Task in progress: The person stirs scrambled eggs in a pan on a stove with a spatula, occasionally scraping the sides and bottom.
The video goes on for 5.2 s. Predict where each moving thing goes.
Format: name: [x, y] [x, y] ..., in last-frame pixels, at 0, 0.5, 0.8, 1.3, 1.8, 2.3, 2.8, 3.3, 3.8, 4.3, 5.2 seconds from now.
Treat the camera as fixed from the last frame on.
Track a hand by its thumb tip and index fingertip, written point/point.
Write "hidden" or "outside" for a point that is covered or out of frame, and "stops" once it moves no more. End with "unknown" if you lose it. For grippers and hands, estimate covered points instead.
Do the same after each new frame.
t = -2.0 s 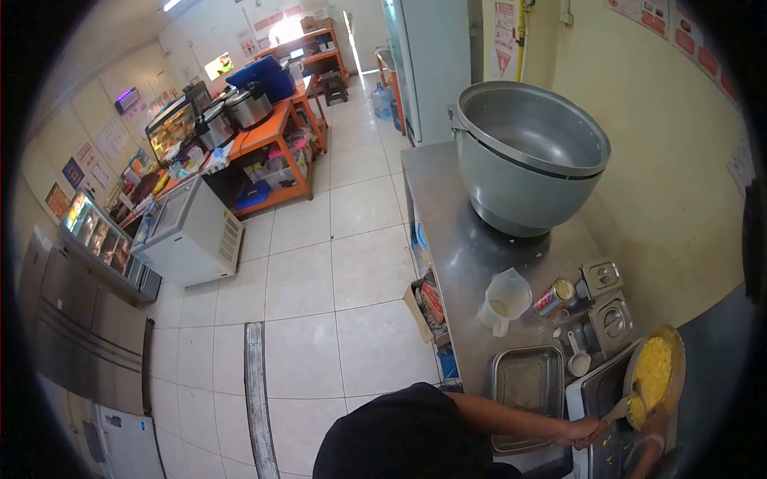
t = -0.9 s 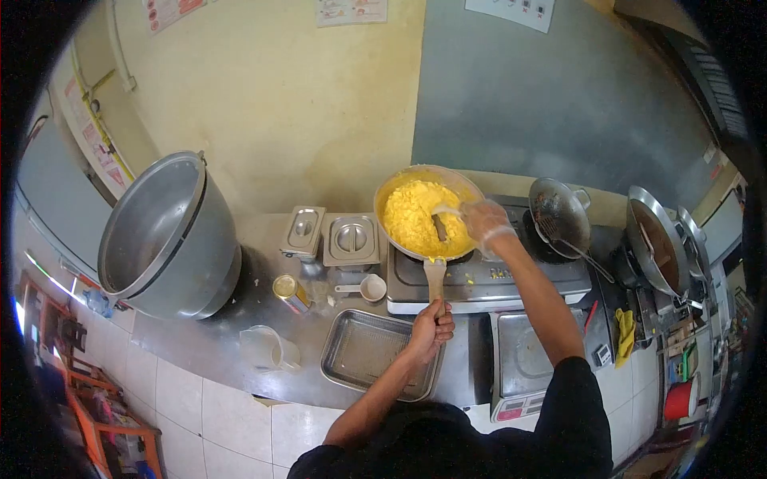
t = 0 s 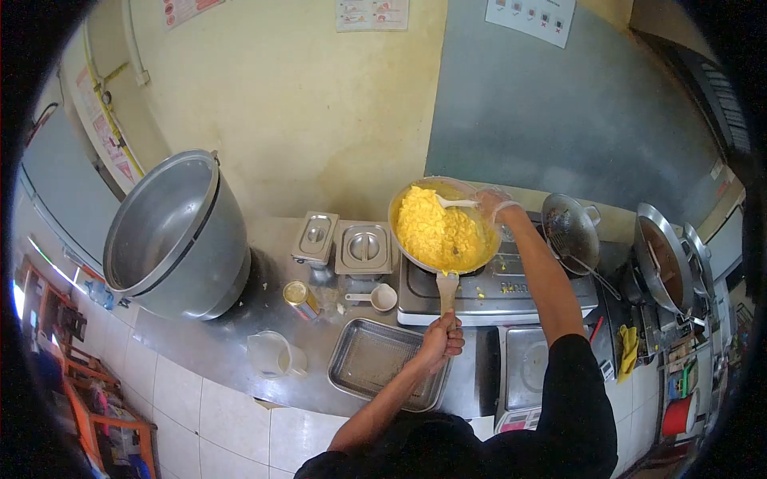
cream spatula: [457, 204] [470, 243] [423, 258] [446, 214] [449, 236] [460, 245] [455, 218] [495, 229] [462, 195] [463, 229] [468, 227]
right hand: [483, 209]/[478, 203] [512, 230]/[512, 229] [445, 272]/[450, 272] [468, 216]/[468, 215] [468, 250]/[467, 247] [493, 244]/[494, 244] [478, 222]/[475, 221] [524, 231]/[525, 230] [478, 194]/[476, 190] [502, 218]/[501, 215] [500, 223]/[499, 223]

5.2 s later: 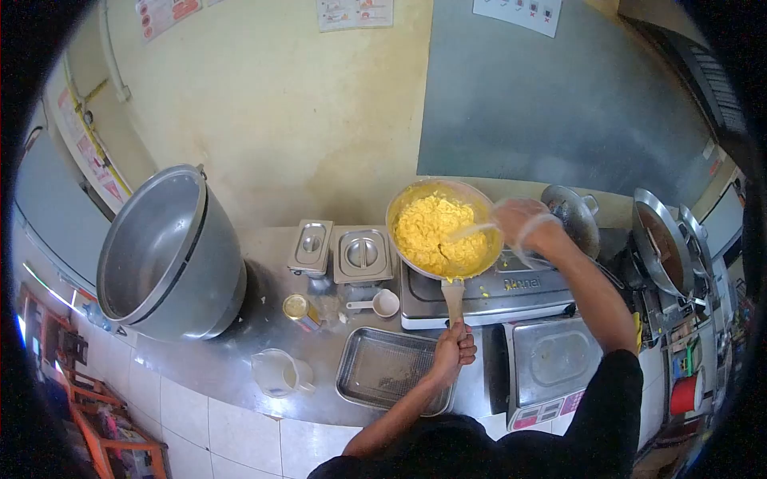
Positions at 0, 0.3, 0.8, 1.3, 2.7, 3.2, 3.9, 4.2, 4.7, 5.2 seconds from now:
cream spatula: [471, 230] [487, 232] [464, 210] [461, 247] [447, 229] [434, 260] [493, 211] [476, 203] [435, 237] [482, 266]
right hand: [504, 224]/[503, 224] [511, 234]/[509, 233] [494, 222]/[490, 217] [494, 251]/[492, 250] [481, 218]/[478, 216] [461, 272]/[463, 267] [515, 213]/[517, 208] [496, 208]/[496, 201] [462, 219]/[459, 218] [522, 263]/[518, 261]

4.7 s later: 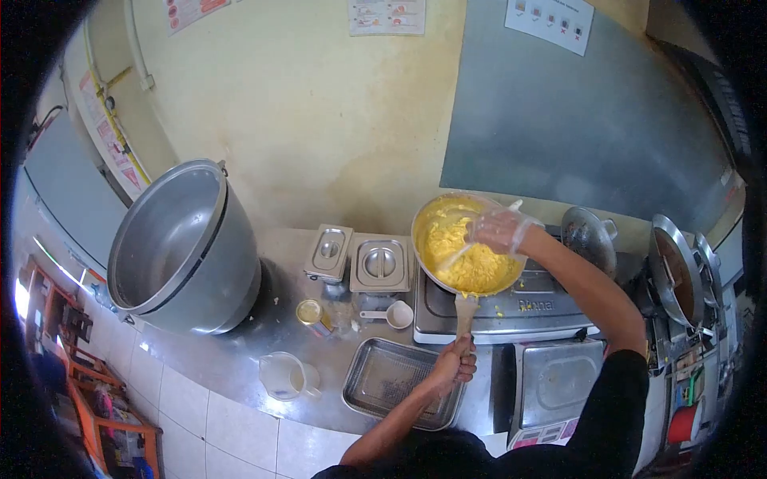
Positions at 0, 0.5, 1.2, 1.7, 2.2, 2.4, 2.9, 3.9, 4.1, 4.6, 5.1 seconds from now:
cream spatula: [457, 255] [501, 288] [500, 219] [481, 282] [519, 271] [517, 243] [481, 231] [515, 277] [485, 268] [478, 247] [499, 278]
right hand: [485, 239]/[481, 237] [541, 288]/[537, 286] [520, 228]/[518, 227] [514, 286]/[514, 283] [543, 259]/[545, 259] [531, 239]/[531, 237] [521, 233]/[520, 229] [529, 269]/[532, 265] [506, 273]/[506, 267] [498, 257]/[496, 250] [526, 279]/[525, 276]

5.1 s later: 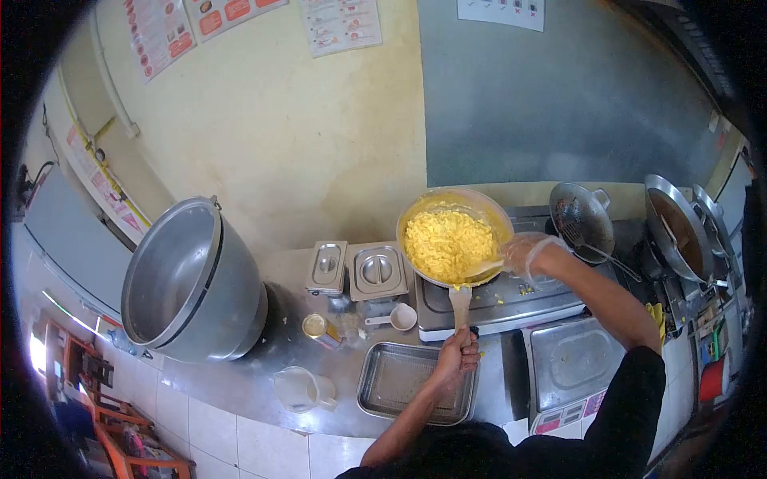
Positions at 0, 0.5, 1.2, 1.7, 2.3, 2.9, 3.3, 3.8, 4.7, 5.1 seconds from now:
cream spatula: [487, 266] [431, 258] [484, 219] [483, 254] [500, 213] [450, 234] [480, 201] [447, 248] [447, 241] [472, 214]
left hand: [464, 324]/[473, 338] [465, 324]/[474, 339] [464, 324]/[474, 336] [464, 325]/[474, 337] [463, 325]/[474, 337] [458, 324]/[466, 339] [456, 324]/[462, 340] stops
right hand: [513, 263]/[513, 260] [450, 267]/[453, 266] [501, 226]/[508, 229] [512, 254]/[511, 250] [517, 209]/[521, 207] [475, 222]/[478, 218] [498, 190]/[502, 188] [461, 222]/[463, 220] [473, 217]/[467, 217] [483, 209]/[489, 211]

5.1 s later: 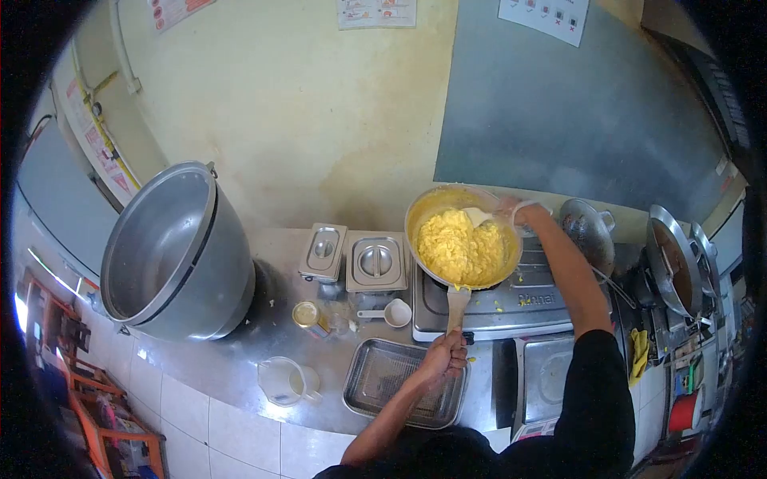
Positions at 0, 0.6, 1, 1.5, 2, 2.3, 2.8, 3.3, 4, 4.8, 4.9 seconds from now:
cream spatula: [483, 217] [479, 263] [471, 254] [505, 259] [476, 223] [505, 268] [478, 217] [489, 217] [476, 278] [490, 280] [477, 268]
left hand: [459, 327]/[463, 343] [458, 327]/[462, 344] [460, 328]/[465, 344] [459, 327]/[465, 343] [462, 326]/[467, 341] [466, 326]/[472, 340] [480, 327]/[486, 341] [469, 328]/[474, 343] [460, 325]/[466, 342] [464, 329]/[470, 343] [466, 329]/[471, 344]
right hand: [495, 214]/[501, 216] [528, 271]/[517, 263] [487, 261]/[487, 262] [530, 255]/[526, 249] [493, 230]/[490, 223] [531, 266]/[528, 262] [493, 227]/[496, 224] [510, 223]/[507, 214] [512, 279]/[512, 277] [509, 275]/[512, 277] [500, 269]/[502, 272]

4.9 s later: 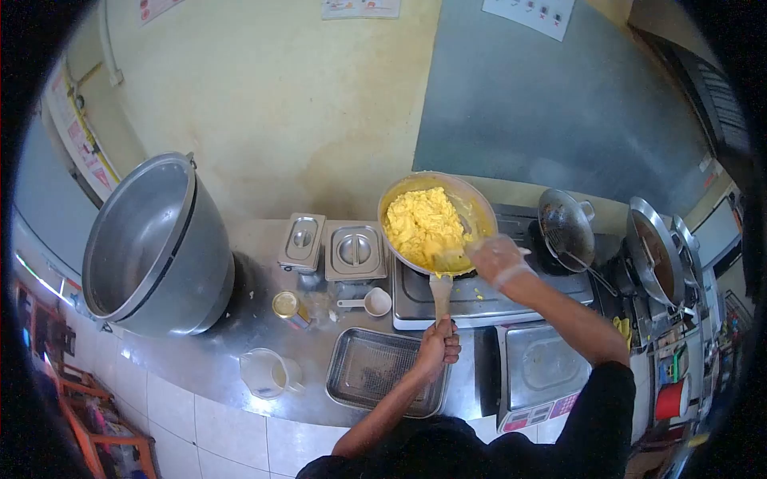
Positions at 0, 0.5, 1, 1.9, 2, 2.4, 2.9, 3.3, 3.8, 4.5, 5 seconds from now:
cream spatula: [457, 254] [436, 238] [446, 246] [468, 236] [468, 251] [414, 238] [460, 225] [456, 231] [482, 227] [473, 205] [443, 219]
right hand: [480, 255]/[481, 258] [464, 241]/[465, 240] [477, 246]/[471, 239] [492, 247]/[492, 246] [498, 251]/[498, 250] [441, 249]/[439, 248] [482, 226]/[487, 219] [472, 236]/[476, 232] [495, 235]/[497, 230] [488, 207]/[491, 201] [473, 218]/[468, 212]

